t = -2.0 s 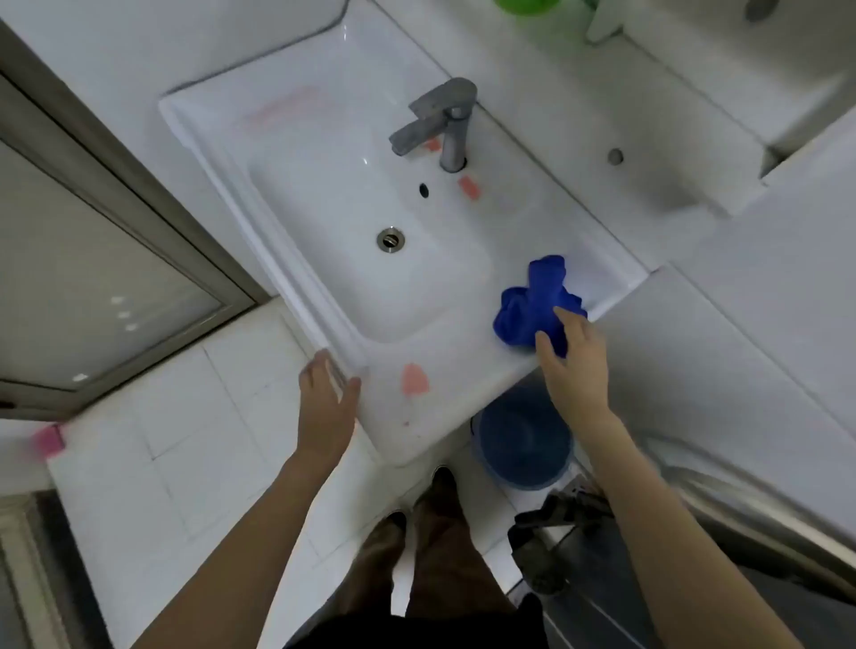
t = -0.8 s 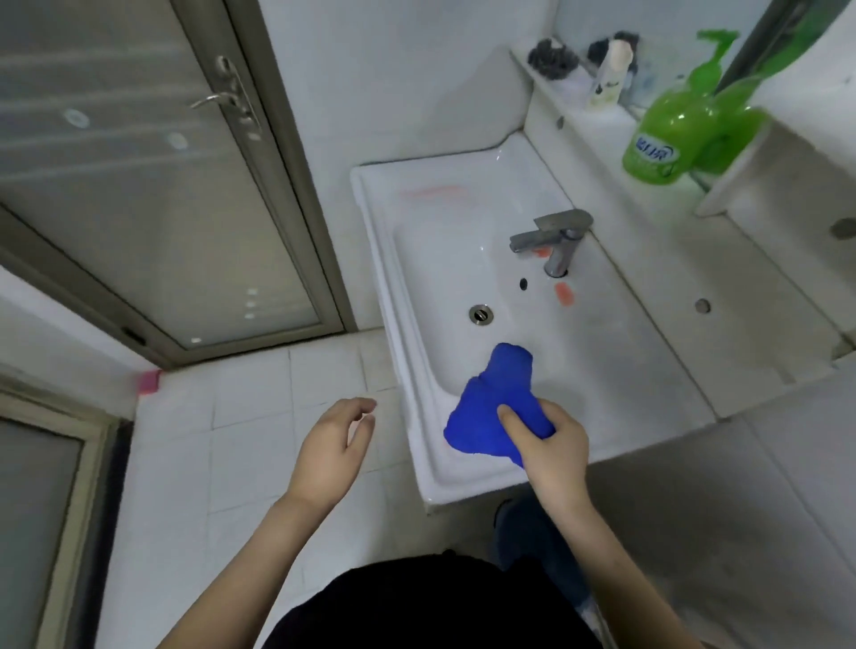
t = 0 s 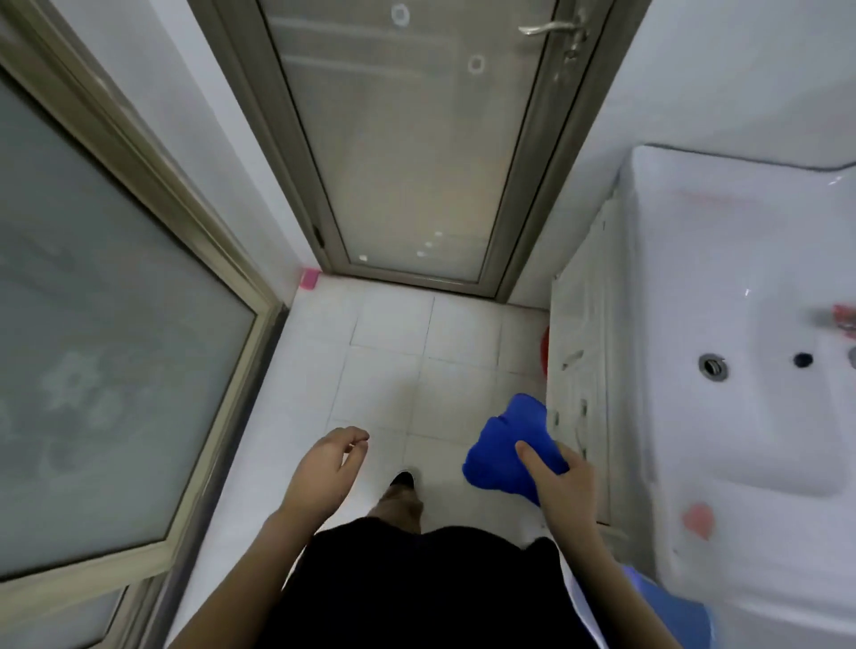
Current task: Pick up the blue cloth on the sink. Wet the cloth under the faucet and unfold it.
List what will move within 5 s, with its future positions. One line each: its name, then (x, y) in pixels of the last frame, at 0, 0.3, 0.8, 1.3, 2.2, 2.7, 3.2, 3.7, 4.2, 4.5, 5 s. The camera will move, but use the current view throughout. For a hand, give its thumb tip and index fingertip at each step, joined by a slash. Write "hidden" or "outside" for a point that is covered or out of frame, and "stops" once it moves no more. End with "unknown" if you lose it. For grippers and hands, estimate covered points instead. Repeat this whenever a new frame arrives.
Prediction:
blue cloth: (511, 447) (474, 354) (504, 214) (590, 189) (724, 278) (785, 326) (726, 346) (708, 356) (756, 339) (733, 343) (711, 354)
left hand: (361, 441)/(370, 439) (329, 329)/(339, 330) (398, 217)/(406, 222) (521, 146)/(513, 169) (686, 228)/(680, 240) (747, 266)/(748, 275) (699, 311)/(711, 322) (714, 343)/(716, 344) (745, 305)/(744, 306) (712, 306)/(719, 305) (718, 318)/(715, 309)
right hand: (519, 445)/(534, 475) (485, 358)/(498, 382) (512, 215)/(513, 228) (594, 198)/(587, 217) (721, 298)/(701, 303) (785, 339)/(765, 349) (713, 350)/(708, 363) (739, 355)/(748, 359) (775, 379)/(786, 377) (732, 393)/(752, 376) (735, 406)/(739, 424)

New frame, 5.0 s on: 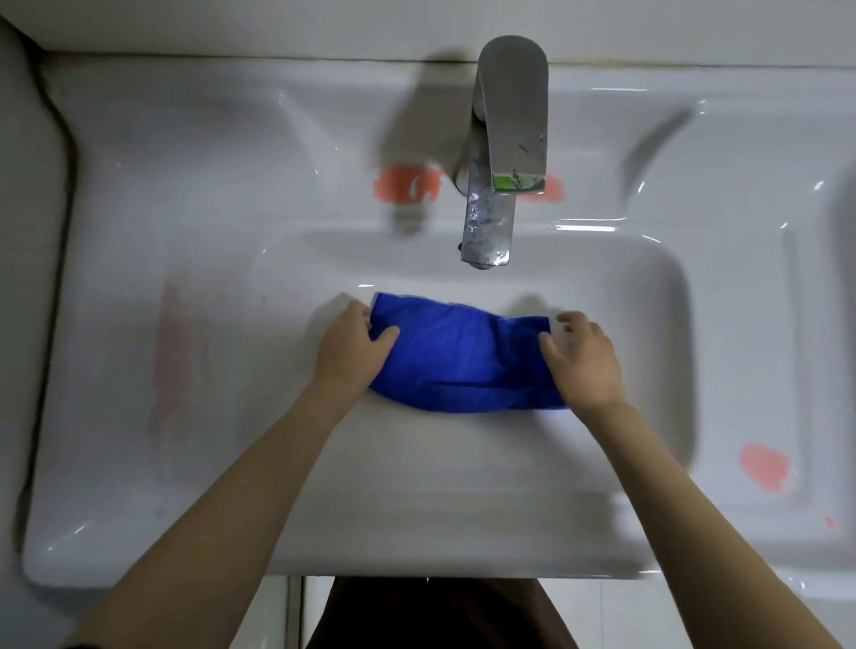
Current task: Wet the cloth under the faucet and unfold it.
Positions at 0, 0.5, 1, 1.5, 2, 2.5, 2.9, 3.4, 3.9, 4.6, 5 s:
blue cloth: (463, 356) (456, 331) (452, 333) (508, 333) (531, 332) (517, 334) (508, 335) (535, 329) (532, 337) (493, 331) (336, 326)
left hand: (391, 328)/(369, 321) (387, 311)/(374, 322) (396, 345)/(371, 354) (479, 335)/(471, 336) (519, 342)/(514, 317) (482, 334)/(470, 307) (480, 332)/(469, 324) (529, 343)/(525, 313) (521, 347)/(513, 312) (309, 356)/(301, 309) (186, 399)/(181, 357)
right hand: (543, 337)/(556, 322) (528, 306)/(542, 311) (515, 352)/(524, 321) (561, 350)/(577, 313) (567, 351)/(586, 311) (568, 351)/(587, 309) (573, 350)/(588, 308) (575, 350)/(588, 307) (578, 338)/(586, 317) (473, 327)/(489, 329) (309, 350)/(332, 304)

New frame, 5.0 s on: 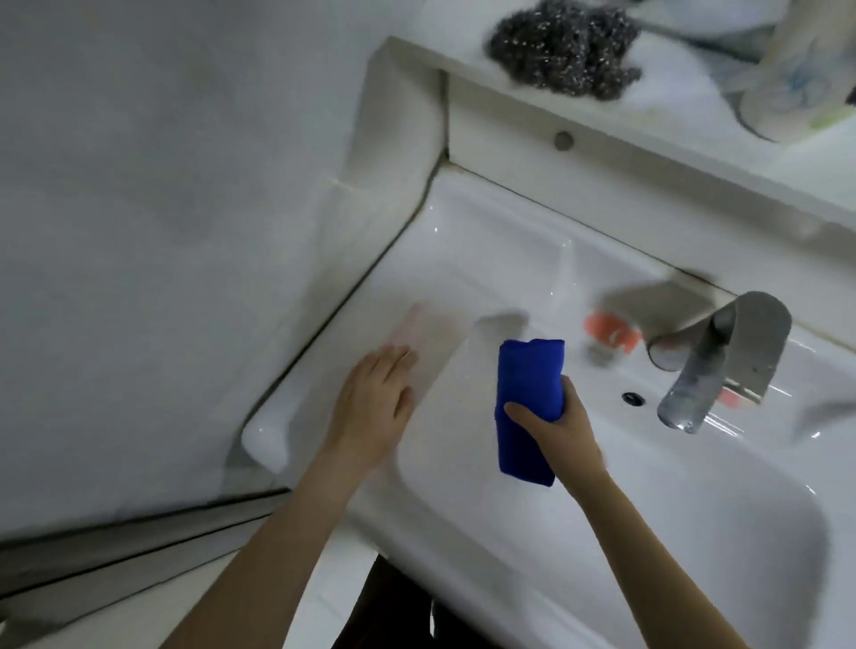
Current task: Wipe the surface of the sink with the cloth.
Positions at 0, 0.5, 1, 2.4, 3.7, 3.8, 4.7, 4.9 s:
blue cloth: (530, 401) (457, 276) (434, 306) (402, 322) (386, 495) (397, 507) (402, 329) (435, 303)
left hand: (404, 388)/(408, 359) (304, 405)/(311, 368) (303, 408)/(312, 372) (303, 407)/(309, 367) (297, 394)/(310, 366) (295, 395)/(311, 368) (300, 444)/(305, 448) (299, 445)/(305, 449)
right hand: (509, 407)/(529, 384) (455, 278)/(478, 242) (433, 291)/(454, 291) (400, 318)/(420, 310) (374, 487)/(385, 478) (389, 495)/(399, 487) (399, 320)/(415, 309) (430, 289)/(452, 286)

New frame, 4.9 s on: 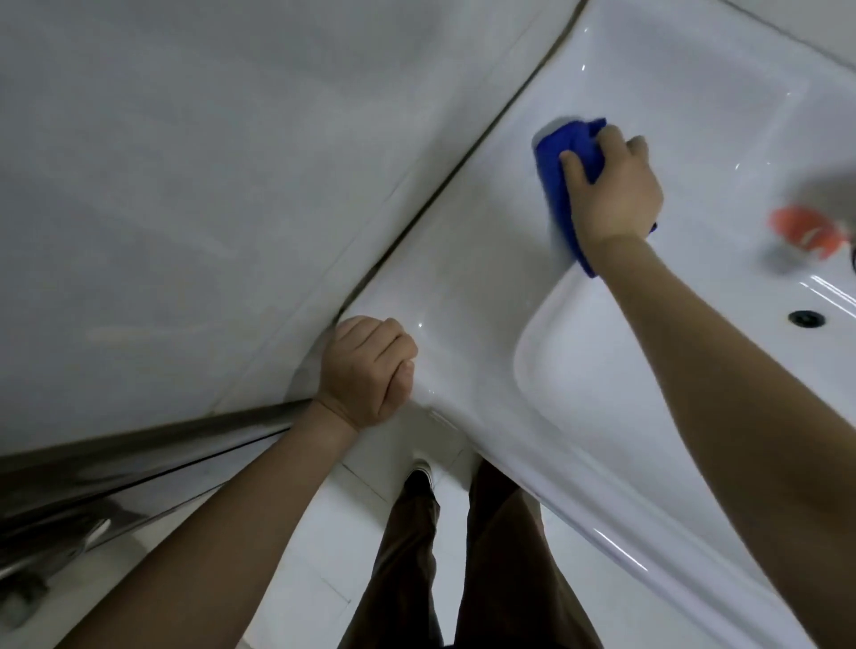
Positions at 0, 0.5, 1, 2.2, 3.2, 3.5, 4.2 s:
blue cloth: (567, 181) (566, 474) (558, 465) (555, 464) (567, 480) (670, 553) (722, 597)
left hand: (406, 346)/(404, 351) (411, 344)/(402, 352) (405, 354)/(399, 366) (405, 358)/(402, 369) (401, 350)/(400, 365) (405, 355)/(405, 366) (400, 355)/(398, 369)
right hand: (569, 159)/(592, 158) (556, 448)/(574, 464) (554, 452)/(575, 481) (550, 451)/(575, 470) (578, 467)/(575, 484) (686, 545)/(669, 552) (741, 589)/(717, 590)

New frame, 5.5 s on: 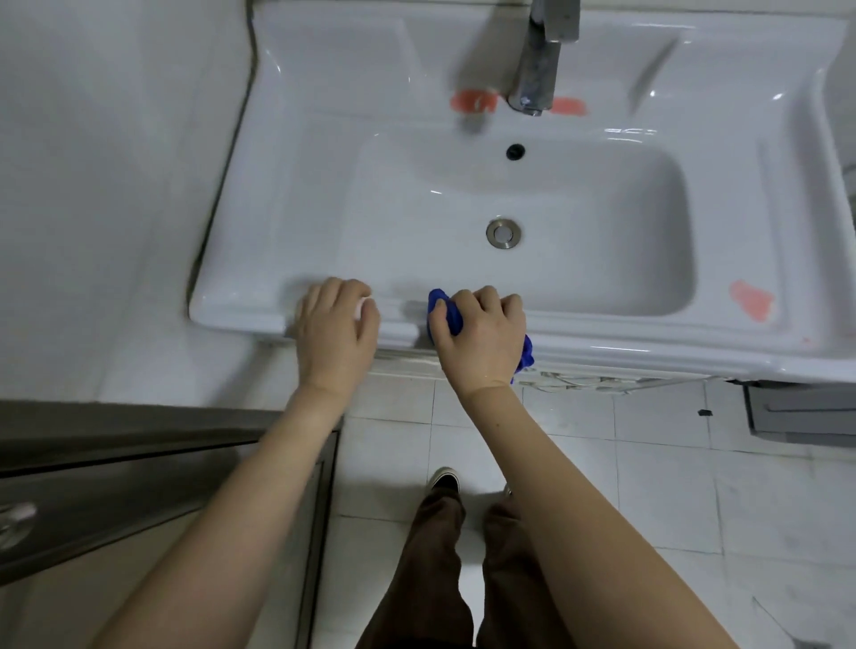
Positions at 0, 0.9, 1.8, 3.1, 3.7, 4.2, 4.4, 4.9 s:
blue cloth: (449, 316) (585, 327) (705, 334) (820, 349) (823, 292) (808, 223) (836, 308) (813, 205)
left hand: (360, 304)/(360, 304) (467, 318)/(455, 331) (466, 318)/(458, 329) (648, 342)/(629, 347) (657, 339)/(638, 348) (652, 336)/(640, 347) (651, 332)/(642, 346) (644, 323)/(646, 344)
right hand: (449, 302)/(455, 323) (587, 312)/(589, 328) (710, 321)/(711, 340) (829, 326)/(828, 340) (810, 272)/(831, 281) (792, 211)/(811, 217) (819, 292)/(834, 302) (799, 188)/(806, 197)

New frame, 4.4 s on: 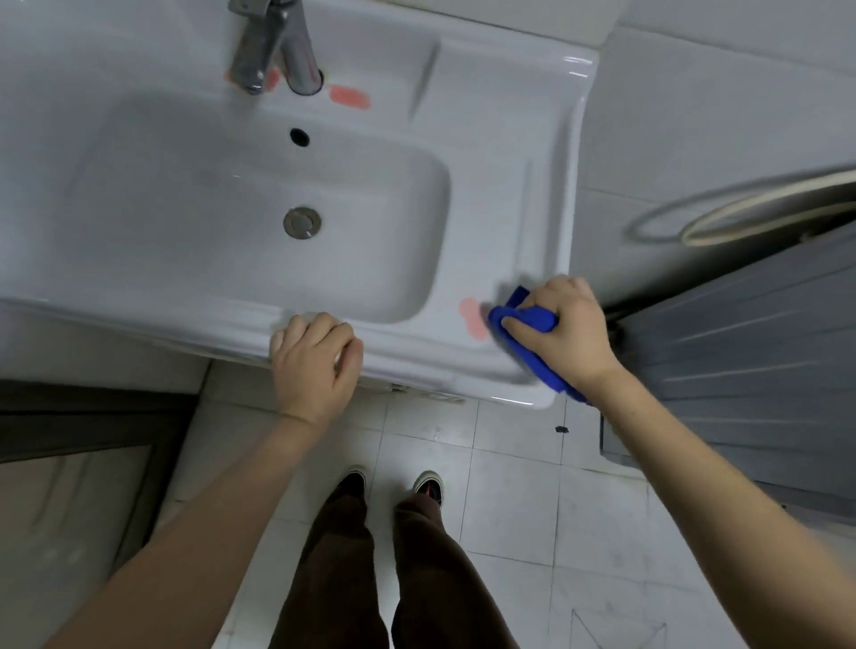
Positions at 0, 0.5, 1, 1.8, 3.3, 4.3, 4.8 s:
blue cloth: (526, 335) (541, 231) (540, 226) (559, 169) (536, 309) (448, 203) (442, 229)
right hand: (509, 317)/(530, 329) (527, 212)/(539, 223) (525, 211)/(539, 220) (538, 153)/(552, 156) (514, 287)/(520, 293) (435, 196)/(454, 188) (429, 224)/(446, 215)

